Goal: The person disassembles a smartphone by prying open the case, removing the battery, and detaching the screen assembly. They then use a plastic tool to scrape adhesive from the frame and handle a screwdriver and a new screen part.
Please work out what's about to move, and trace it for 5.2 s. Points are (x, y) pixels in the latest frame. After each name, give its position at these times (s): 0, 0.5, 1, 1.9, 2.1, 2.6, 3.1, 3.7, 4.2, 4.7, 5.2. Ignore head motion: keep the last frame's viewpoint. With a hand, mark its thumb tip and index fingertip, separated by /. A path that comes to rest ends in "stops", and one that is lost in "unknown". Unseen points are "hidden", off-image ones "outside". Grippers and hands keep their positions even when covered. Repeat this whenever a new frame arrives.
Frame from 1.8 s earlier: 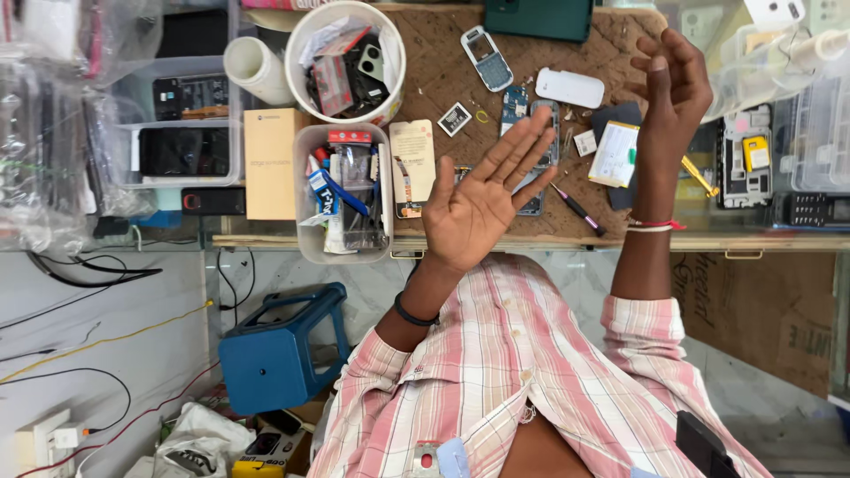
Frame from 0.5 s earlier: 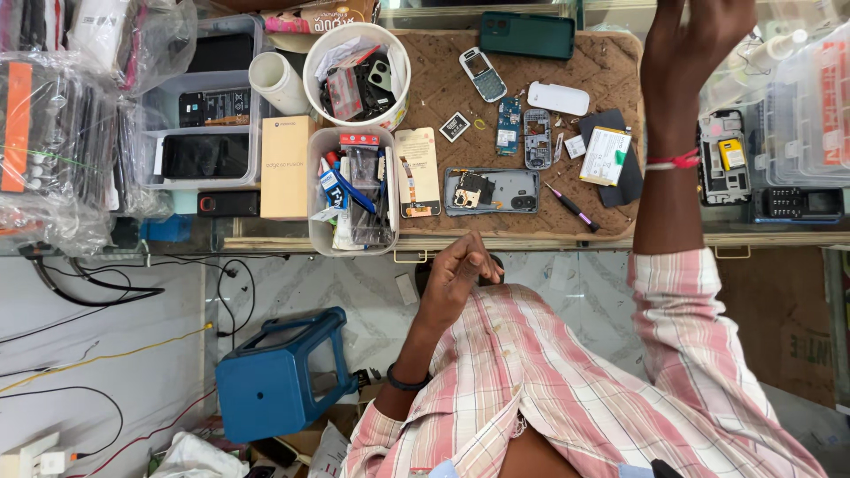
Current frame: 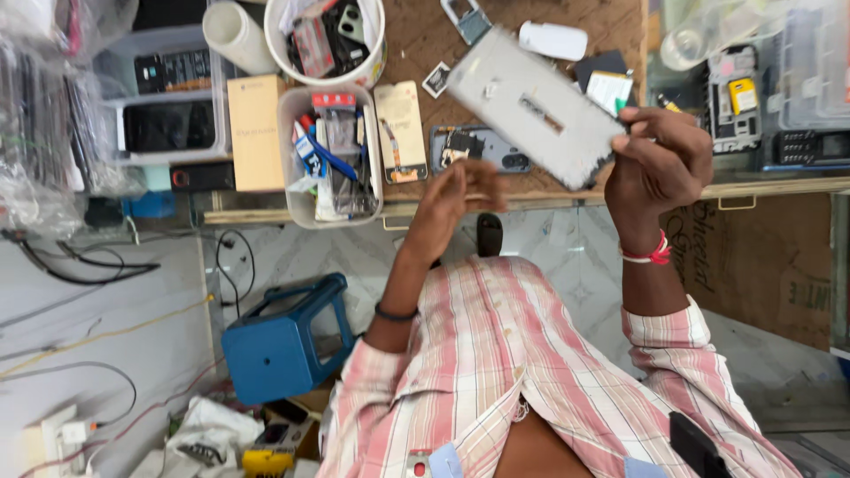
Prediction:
grey phone frame with black rim: (534, 109) (500, 218) (516, 220) (443, 216) (432, 214) (417, 255) (338, 284) (300, 292) (294, 303) (293, 301) (307, 295)
yellow screwdriver: (669, 105) (669, 105) (669, 105) (682, 102) (652, 115) stops
blue T-7000 glue tube: (305, 150) (305, 150) (305, 150) (305, 150) (305, 150) (305, 150) (272, 111) (243, 160) stops
blue-handled cutters: (332, 157) (332, 157) (332, 157) (332, 157) (332, 157) (332, 157) (332, 157) (332, 157) (327, 121) (342, 116) (319, 125)
clear tool packet with red header: (337, 125) (337, 125) (337, 125) (337, 125) (337, 125) (337, 125) (337, 125) (337, 125) (334, 133) (336, 142) (303, 152)
left hand: (456, 173)/(490, 174) (471, 190)/(541, 169) (481, 214)/(525, 160) (410, 197)/(453, 176) (403, 197)/(441, 172) (390, 247)/(428, 213) (316, 281)/(351, 245) (270, 291)/(324, 251) (269, 306)/(308, 265) (264, 304)/(315, 259) (281, 302)/(323, 258)
right hand: (616, 125)/(618, 141) (566, 165)/(570, 162) (574, 171)/(569, 160) (676, 119)/(678, 112) (598, 145)/(603, 142) (391, 136)/(380, 120) (284, 148)/(276, 136) (310, 193)/(294, 180) (317, 194)/(298, 187) (338, 182)/(317, 191) (334, 179)/(294, 189)

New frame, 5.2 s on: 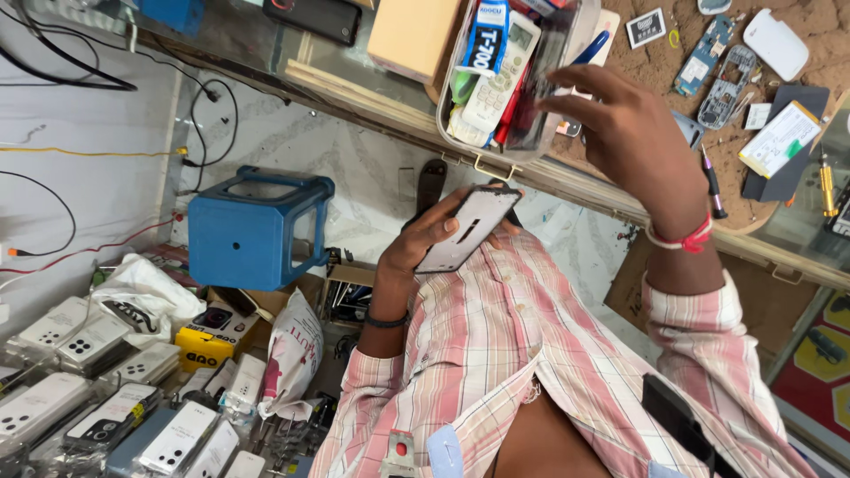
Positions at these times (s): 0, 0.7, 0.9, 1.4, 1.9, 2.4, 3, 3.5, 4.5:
grey phone frame with black rim: (467, 228) (615, 208) (608, 209) (626, 201) (696, 216) (744, 203) (753, 216) (744, 213) (608, 212)
clear tool packet with red header: (545, 64) outside stops
left hand: (449, 227)/(491, 193) (599, 189)/(626, 161) (595, 181)/(625, 173) (612, 175)/(640, 165) (702, 195)/(703, 169) (579, 349)/(493, 263) (631, 242)/(566, 144) (621, 323)/(567, 235) outside
right hand: (588, 115)/(538, 105) (669, 195)/(675, 181) (656, 209)/(662, 193) (816, 229)/(823, 220) (712, 224)/(678, 219) (774, 212)/(739, 213) (782, 220)/(742, 219) (769, 216)/(736, 206) (626, 215)/(608, 208)

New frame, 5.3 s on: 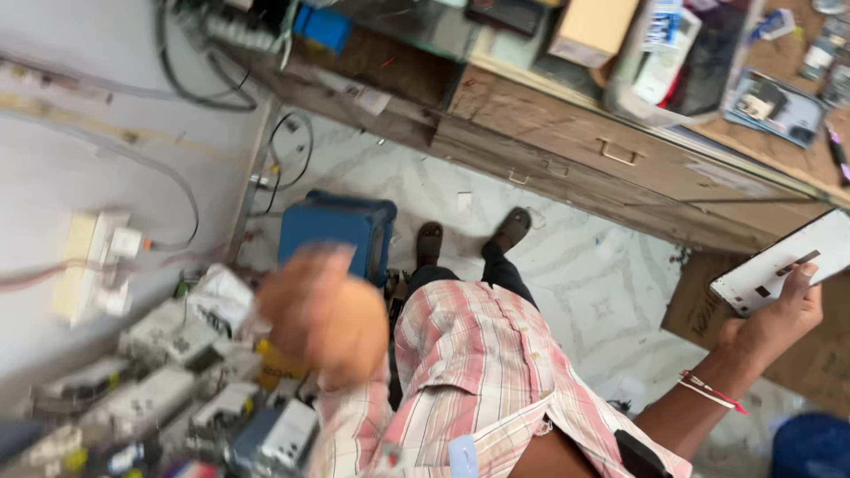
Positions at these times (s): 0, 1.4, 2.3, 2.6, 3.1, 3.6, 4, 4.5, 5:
grey phone frame with black rim: (790, 262) (752, 268) (817, 230) outside (832, 150) outside outside outside outside
blue T-7000 glue tube: (663, 27) outside (675, 86) (712, 78) stops
left hand: (377, 255)/(377, 218) outside (660, 112)/(655, 59) (779, 152)/(782, 117) (844, 133)/(841, 128) outside outside outside outside
right hand: (805, 265)/(789, 258) (757, 266)/(746, 261) (824, 229)/(809, 227) outside/(840, 205) outside outside outside outside outside

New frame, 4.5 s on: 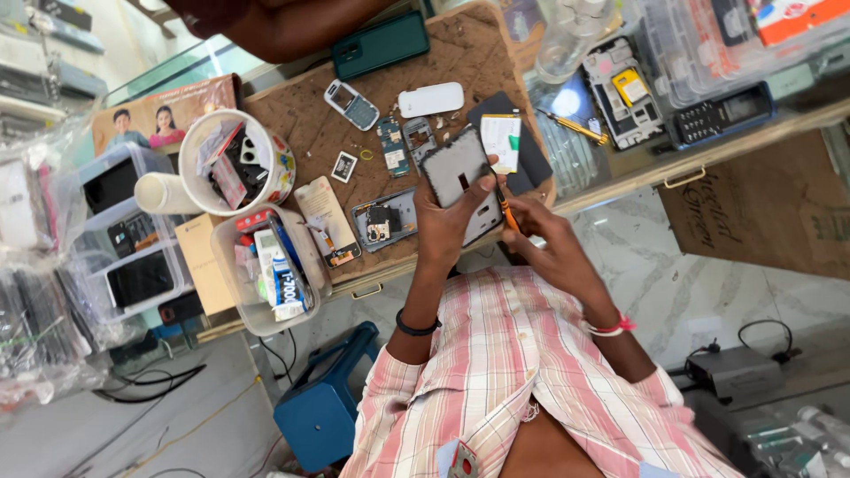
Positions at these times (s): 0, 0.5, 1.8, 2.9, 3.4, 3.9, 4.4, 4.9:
grey phone frame with black rim: (462, 183) (413, 224) (395, 260) (404, 260) (402, 255) (396, 261) (455, 256) (451, 254)
orange-handled scraper tool: (506, 210) outside hidden hidden hidden (757, 315) (493, 227) (512, 199)
left hand: (487, 178)/(479, 156) (428, 215)/(411, 190) (403, 250)/(392, 226) (410, 250)/(401, 228) (390, 243)/(403, 220) (345, 254)/(378, 212) (423, 238)/(469, 234) (427, 236)/(463, 235)
right hand: (507, 235)/(505, 202) (663, 8)/(642, 8) unknown

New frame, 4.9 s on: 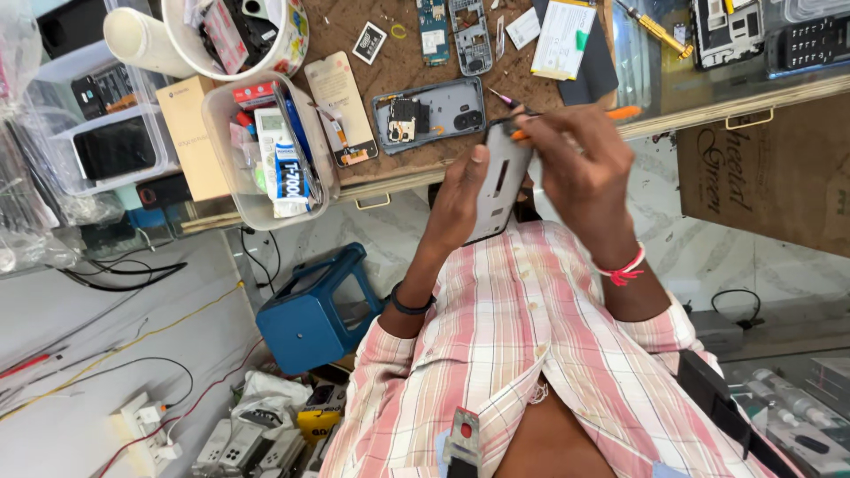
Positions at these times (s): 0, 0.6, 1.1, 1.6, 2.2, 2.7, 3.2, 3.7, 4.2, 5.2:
grey phone frame with black rim: (498, 179) (495, 174) (494, 161) (487, 135) (501, 135) (468, 126) (457, 129) (482, 111) (533, 100) (590, 97)
orange-handled scraper tool: (584, 121) (573, 123) (548, 138) (524, 152) (535, 112) (535, 190) (563, 149) (557, 172) (557, 127) (612, 118)
left hand: (476, 154)/(513, 159) (455, 155)/(509, 145) (476, 147)/(495, 147) (477, 129)/(486, 142) (484, 130)/(500, 138) (450, 112)/(467, 127) (421, 104)/(460, 77) (450, 102)/(474, 71) (339, 153)/(291, 121) (122, 176)/(109, 155)
right hand: (542, 140)/(529, 118) (581, 128)/(582, 111) (543, 135)/(554, 111) (521, 144)/(530, 118) (539, 137)/(549, 116) (540, 187)/(544, 167) (521, 192)/(500, 183) (553, 163)/(556, 142) (561, 132)/(561, 136) (609, 127)/(609, 116)

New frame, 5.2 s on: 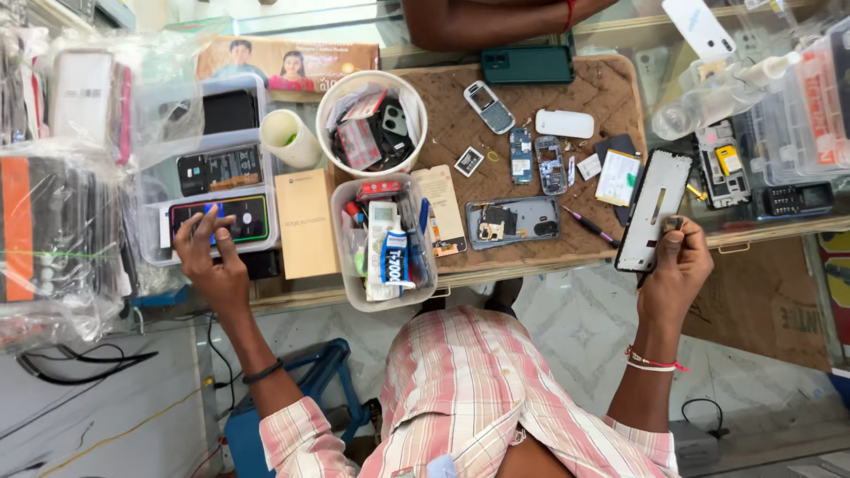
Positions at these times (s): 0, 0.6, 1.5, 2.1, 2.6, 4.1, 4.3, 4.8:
grey phone frame with black rim: (653, 210) (629, 225) (662, 261) (677, 258) (655, 242) (607, 247) (542, 254) (524, 278)
orange-handled scraper tool: (672, 226) (615, 290) (643, 327) (658, 324) (676, 257) (630, 266) (566, 275) (577, 258)
left hand: (221, 228)/(216, 207) (209, 218)/(197, 190) (184, 202)/(170, 202) (191, 198)/(180, 192) (201, 219)/(204, 198) (337, 277)/(361, 281) (465, 255)/(458, 212) (504, 238)/(537, 212)
right hand: (675, 232)/(665, 225) (648, 245)/(640, 260) (683, 279)/(673, 281) (701, 285)/(684, 282) (681, 258)/(667, 261) (630, 261)/(621, 268) (571, 272)/(562, 270) (584, 261)/(585, 249)

